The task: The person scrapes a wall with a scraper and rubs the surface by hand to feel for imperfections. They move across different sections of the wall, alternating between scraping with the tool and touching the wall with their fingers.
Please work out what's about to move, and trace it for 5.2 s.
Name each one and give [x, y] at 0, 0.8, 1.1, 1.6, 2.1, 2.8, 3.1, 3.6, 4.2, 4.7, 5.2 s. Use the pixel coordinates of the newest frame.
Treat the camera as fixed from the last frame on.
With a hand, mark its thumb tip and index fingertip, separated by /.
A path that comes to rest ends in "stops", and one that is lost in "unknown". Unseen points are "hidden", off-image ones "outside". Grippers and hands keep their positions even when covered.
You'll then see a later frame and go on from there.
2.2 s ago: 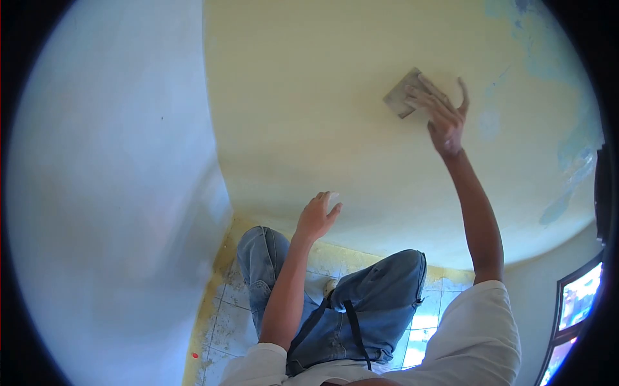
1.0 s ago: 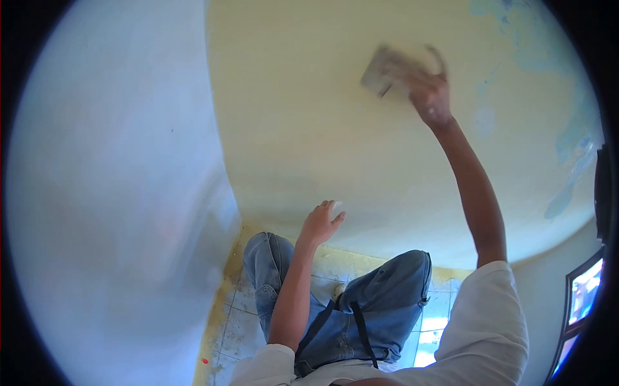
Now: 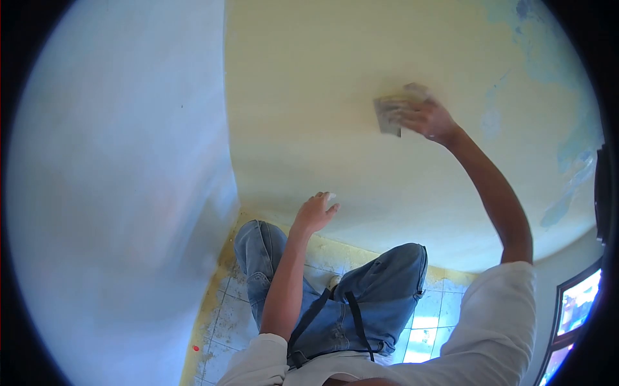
worn gray sandpaper sheet: [391, 115] [351, 192] [353, 204] [359, 205] [412, 200] [389, 138] [435, 152] [486, 166] [473, 145] [450, 113] [372, 92]
left hand: [338, 205]/[331, 195] [335, 186]/[332, 181] [344, 210]/[340, 199] [358, 212]/[357, 205] [375, 217]/[379, 212] [311, 186]/[316, 182] [317, 188]/[322, 186] [323, 189]/[328, 187] [328, 193]/[332, 191] stops
right hand: [405, 122]/[400, 122] [361, 199]/[351, 196] [367, 214]/[358, 205] [366, 208]/[357, 204] [414, 205]/[413, 201] [392, 152]/[382, 140] [419, 154]/[427, 142] [473, 170]/[480, 159] [462, 151]/[463, 137] [448, 132]/[443, 118] [381, 115]/[365, 97]

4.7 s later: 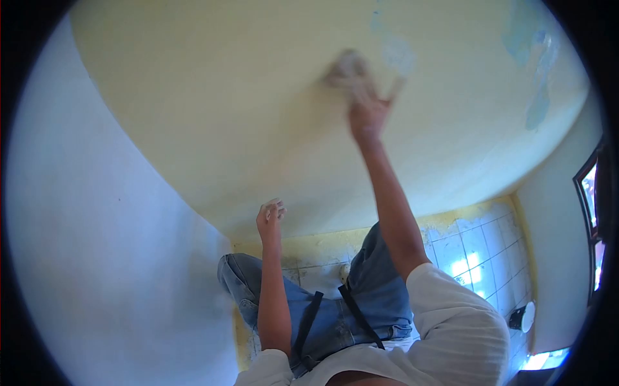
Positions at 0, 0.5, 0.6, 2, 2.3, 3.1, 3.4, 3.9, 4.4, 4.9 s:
worn gray sandpaper sheet: [347, 70] [252, 99] [279, 91] [409, 106] [353, 111] [395, 113] [416, 123] [353, 137] [395, 133] [443, 173]
left hand: [273, 204]/[278, 200] [277, 204]/[282, 201] [281, 204]/[285, 200] [283, 205]/[289, 199] [350, 166]/[353, 160] [358, 186]/[357, 174] [352, 172]/[351, 164] [350, 186]/[347, 178] [329, 216]/[329, 208] [358, 219]/[360, 213]
right hand: [356, 91]/[341, 81] [274, 114]/[247, 108] [302, 104]/[274, 97] [407, 125]/[407, 110] [364, 130]/[353, 115] [405, 129]/[399, 119] [409, 139]/[413, 126] [355, 155]/[350, 143] [404, 142]/[403, 135] [452, 175]/[450, 170]

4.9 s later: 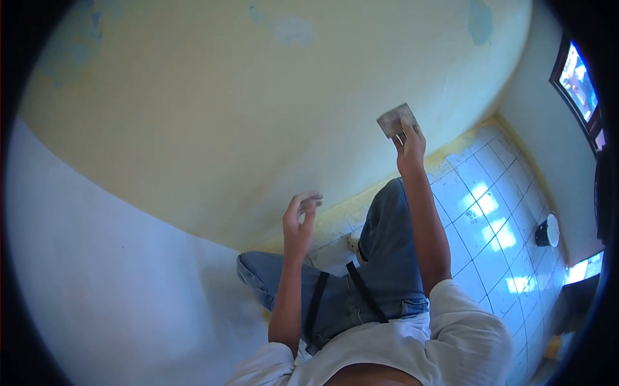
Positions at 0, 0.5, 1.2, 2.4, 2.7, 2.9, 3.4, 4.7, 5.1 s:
worn gray sandpaper sheet: [397, 121] [334, 115] [338, 111] [363, 76] [358, 89] [334, 101] [338, 102] [325, 89] [332, 85]
left hand: [314, 201]/[317, 194] [368, 262]/[365, 269] [343, 260]/[340, 277] [335, 165]/[336, 161] [344, 169]/[343, 165] [335, 169]/[334, 166] [341, 172]/[338, 168] [348, 175]/[345, 172] [351, 172]/[348, 169]
right hand: [405, 120]/[403, 114] [339, 111]/[333, 105] [344, 109]/[343, 103] [362, 87]/[362, 72] [363, 104]/[353, 86] [341, 115]/[331, 101] [348, 117]/[338, 100] [343, 101]/[331, 92] [341, 102]/[333, 89]

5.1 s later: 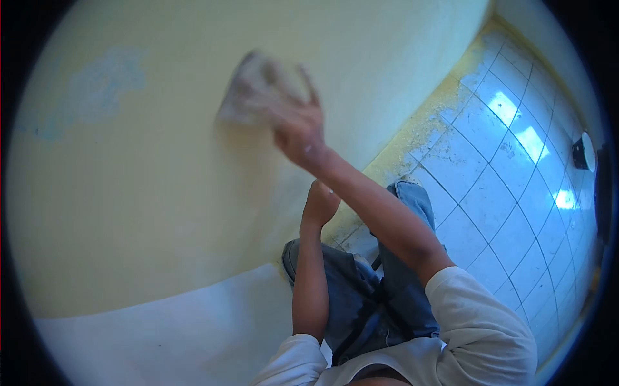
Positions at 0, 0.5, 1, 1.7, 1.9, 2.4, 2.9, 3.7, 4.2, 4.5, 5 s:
worn gray sandpaper sheet: [248, 90] [199, 119] [243, 38] [251, 50] [303, 30] [311, 3] [270, 11] [372, 64] [377, 68] [351, 55] [378, 88]
left hand: [346, 179]/[342, 170] [348, 181]/[345, 169] [337, 177]/[334, 169] [339, 181]/[333, 170] [332, 174]/[326, 163] [323, 176]/[318, 162] [332, 173]/[328, 160] [340, 175]/[337, 162] [340, 180]/[339, 168] [331, 169]/[329, 158] [335, 168]/[335, 157]
right hand: [279, 105]/[250, 99] [230, 130]/[201, 137] [259, 63]/[236, 51] [279, 65]/[250, 60] [307, 63]/[291, 44] [319, 35]/[303, 13] [323, 11]/outside [371, 69]/[371, 60] [361, 70]/[383, 65] [328, 76]/[359, 55] [348, 78]/[364, 79]

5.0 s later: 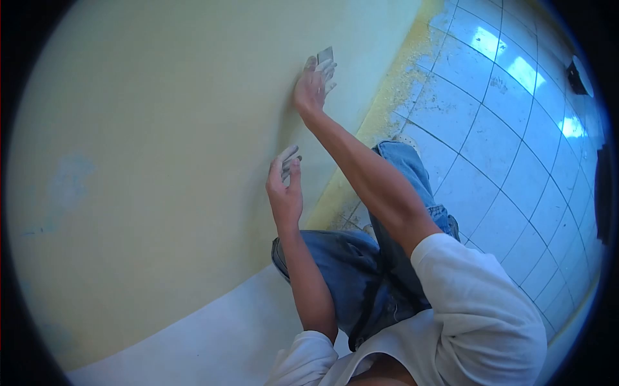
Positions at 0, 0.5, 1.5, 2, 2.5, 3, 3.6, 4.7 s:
worn gray sandpaper sheet: [325, 61] [315, 54] [322, 15] [313, 19] [298, 18] outside [341, 24] outside
left hand: [294, 160]/[293, 149] [295, 162]/[293, 152] [300, 156]/[299, 144] [311, 152]/[308, 139] [319, 144]/[317, 131] [322, 139]/[320, 128] [332, 140]/[331, 128] [340, 145]/[338, 132]
right hand: [288, 63]/[310, 57] [291, 53]/[319, 44] [297, 24]/[326, 18] [299, 30]/[320, 16] [279, 41]/[307, 14] [288, 27]/[309, 6] [320, 24]/[339, 19] [306, 8]/outside

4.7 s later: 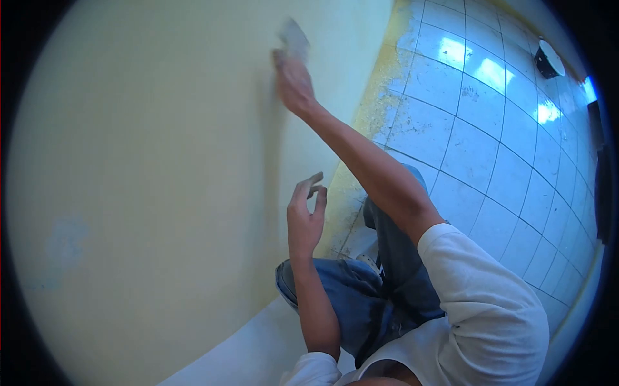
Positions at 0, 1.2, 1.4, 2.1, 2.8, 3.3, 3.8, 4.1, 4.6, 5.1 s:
worn gray sandpaper sheet: [294, 40] [317, 39] [292, 8] [313, 19] [304, 17] [329, 47] [303, 29] [313, 30] [333, 72] [298, 16]
left hand: [323, 189]/[320, 176] [328, 191]/[325, 178] [328, 190]/[325, 178] [334, 171]/[331, 157] [339, 60]/[336, 46] [346, 63]/[344, 49] [351, 73]/[355, 59] [345, 82]/[351, 68] [336, 89]/[342, 76] [335, 94]/[341, 79]
right hand: [279, 55]/[297, 36] [298, 45]/[304, 41] [288, 29]/[298, 12] [314, 37]/[315, 29] [301, 41]/[311, 24] [307, 55]/[320, 44] [295, 53]/[302, 37] [299, 51]/[313, 34] [312, 67]/[311, 75] [296, 40]/[298, 37]

